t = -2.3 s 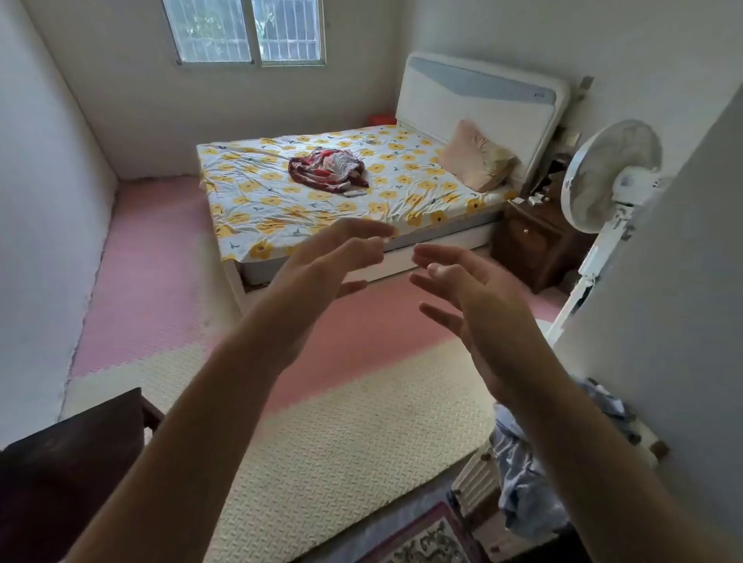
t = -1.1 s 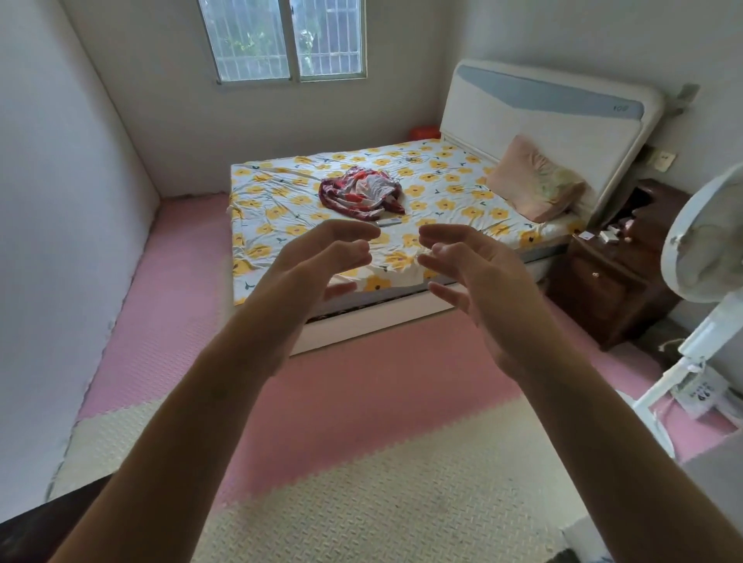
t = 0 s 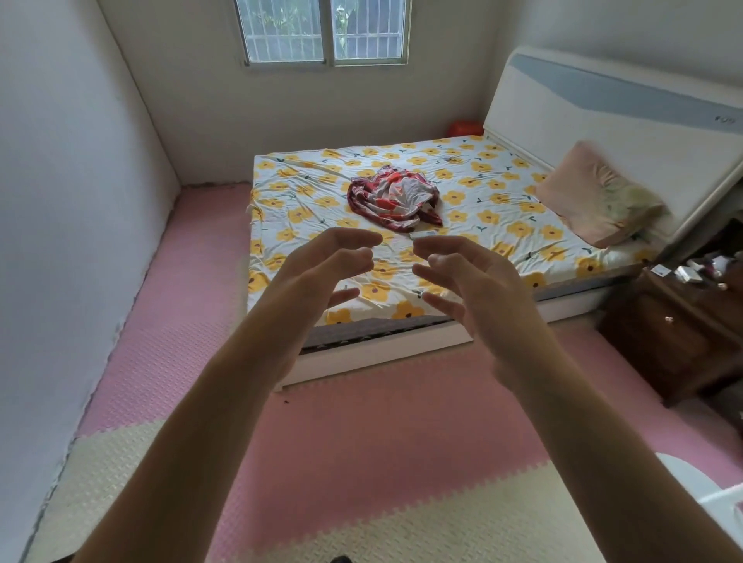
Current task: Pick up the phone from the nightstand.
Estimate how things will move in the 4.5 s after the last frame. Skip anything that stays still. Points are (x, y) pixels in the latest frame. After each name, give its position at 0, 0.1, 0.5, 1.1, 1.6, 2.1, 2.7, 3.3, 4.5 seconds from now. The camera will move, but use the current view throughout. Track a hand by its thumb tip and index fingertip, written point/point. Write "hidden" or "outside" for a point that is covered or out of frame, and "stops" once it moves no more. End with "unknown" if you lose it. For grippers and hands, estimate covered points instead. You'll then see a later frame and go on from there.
left hand: (369, 255)/(389, 243) (344, 224)/(364, 213) (335, 167)/(353, 162) (468, 130)/(480, 127) (578, 115)/(590, 112) (616, 103)/(627, 103) (647, 95)/(660, 95) outside outside
right hand: (430, 257)/(411, 244) (405, 230)/(387, 217) (388, 181)/(374, 171) (507, 142)/(494, 134) (612, 130)/(600, 123) (635, 122)/(625, 117) (668, 111)/(660, 106) outside outside

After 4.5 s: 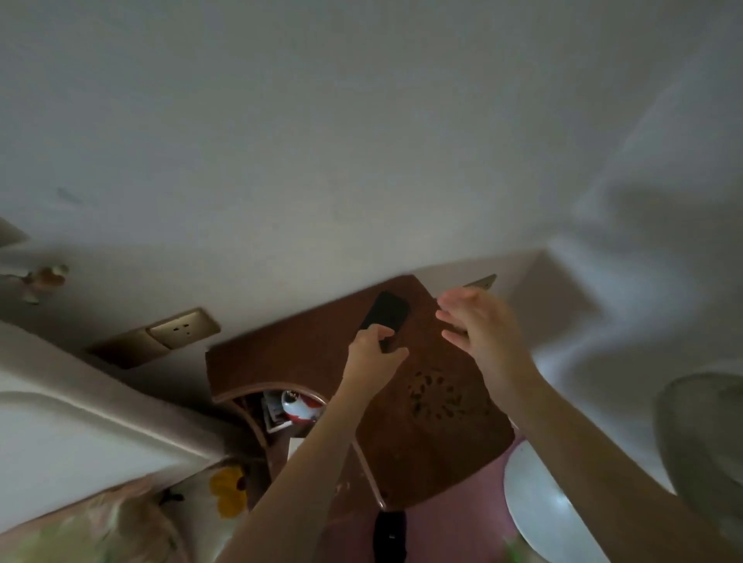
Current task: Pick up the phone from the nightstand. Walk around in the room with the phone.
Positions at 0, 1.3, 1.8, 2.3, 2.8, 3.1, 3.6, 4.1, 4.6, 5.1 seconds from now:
blue-gray smartphone: (383, 319) (438, 280) (478, 274) (610, 317) outside outside hidden hidden hidden hidden
left hand: (405, 349)/(391, 330) (481, 278)/(430, 266) (438, 234)/(514, 246) (647, 277)/(721, 312) outside unknown
right hand: (445, 302)/(444, 297) (478, 285)/(471, 276) (535, 263)/(515, 235) outside unknown

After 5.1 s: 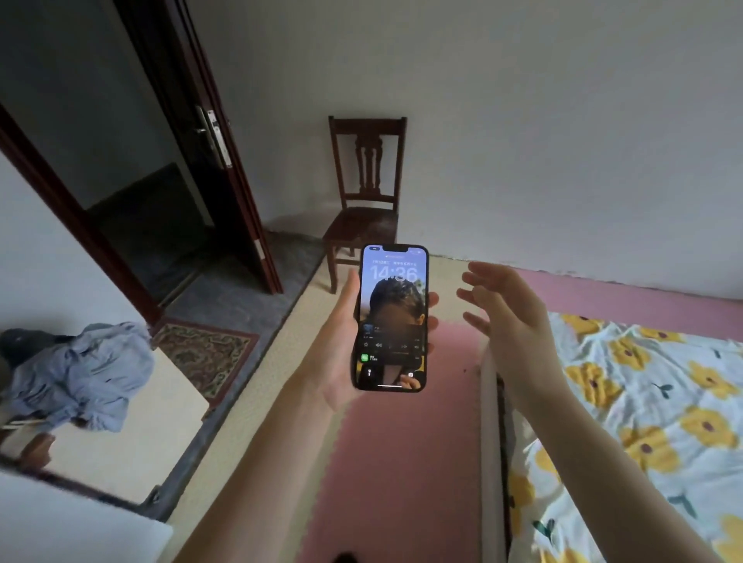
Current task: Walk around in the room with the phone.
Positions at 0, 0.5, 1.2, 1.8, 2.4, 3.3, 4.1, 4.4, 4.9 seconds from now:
blue-gray smartphone: (392, 318) (365, 204) (443, 140) (482, 112) (491, 82) (644, 77) outside outside outside
left hand: (365, 271)/(432, 294) (348, 171)/(390, 188) (434, 113)/(463, 128) (475, 90)/(497, 101) (488, 65)/(506, 74) (650, 56)/(659, 77) outside outside outside
right hand: (479, 289)/(468, 266) (422, 186)/(418, 169) (499, 130)/(494, 121) (530, 101)/(526, 97) (527, 81)/(526, 75) (688, 70)/(692, 65) outside outside outside

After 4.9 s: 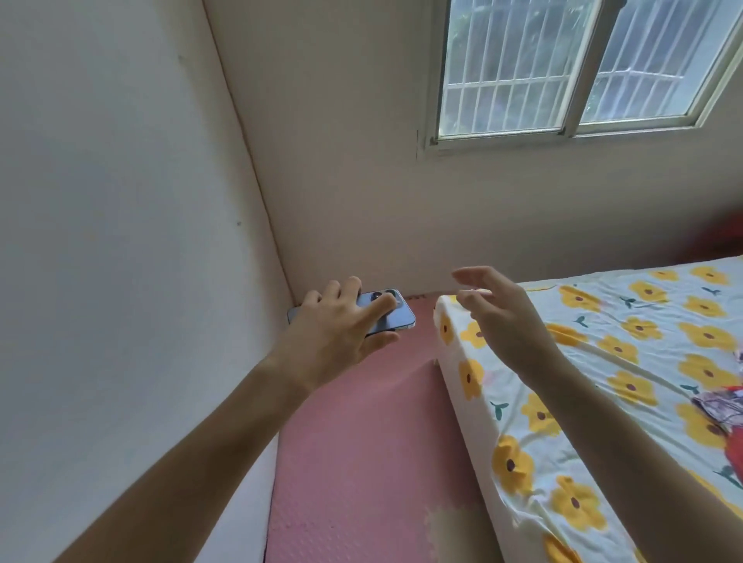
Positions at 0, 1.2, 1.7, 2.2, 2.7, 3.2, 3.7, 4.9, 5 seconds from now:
blue-gray smartphone: (355, 316) (343, 154) (384, 134) (435, 112) (484, 98) (549, 96) (634, 99) outside outside
left hand: (394, 331)/(378, 301) (357, 159)/(350, 154) (393, 136)/(388, 136) (443, 114)/(438, 114) (489, 99)/(488, 100) (552, 97)/(553, 97) (636, 101)/(637, 102) outside outside
right hand: (464, 292)/(450, 272) (397, 157)/(392, 150) (432, 138)/(429, 133) (472, 116)/(471, 114) (508, 105)/(516, 105) (559, 110)/(569, 108) (648, 122)/(657, 116) outside outside

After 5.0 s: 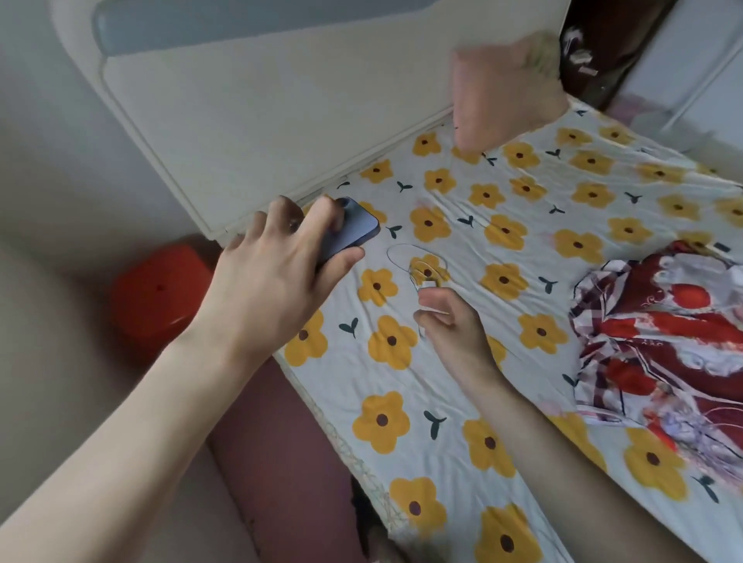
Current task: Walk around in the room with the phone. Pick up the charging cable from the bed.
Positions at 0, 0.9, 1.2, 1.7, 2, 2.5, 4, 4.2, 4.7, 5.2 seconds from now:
blue-gray smartphone: (318, 238) (356, 243) (346, 252) (359, 237) (374, 240) (491, 240) (698, 422) (700, 415) (689, 401) (688, 406)
purple charging cable with plug: (706, 423) (706, 423) (706, 423) (706, 423) (706, 423) (706, 423) (706, 423) (706, 423) (730, 441) (697, 455)
left hand: (362, 248)/(326, 229) (369, 250)/(358, 244) (358, 258)/(347, 253) (371, 243)/(360, 237) (386, 247)/(375, 241) (502, 254)/(492, 239) (726, 448)/(692, 421) (716, 436)/(691, 411) (708, 418)/(683, 399) (708, 424)/(686, 406)
right hand: (417, 313)/(415, 294) (405, 295)/(424, 282) (407, 296)/(428, 280) (401, 295)/(405, 279) (416, 306)/(421, 289) (497, 346)/(515, 329) (657, 468)/(677, 466) (678, 441)/(705, 445) (669, 421)/(708, 425) (654, 422)/(673, 428)

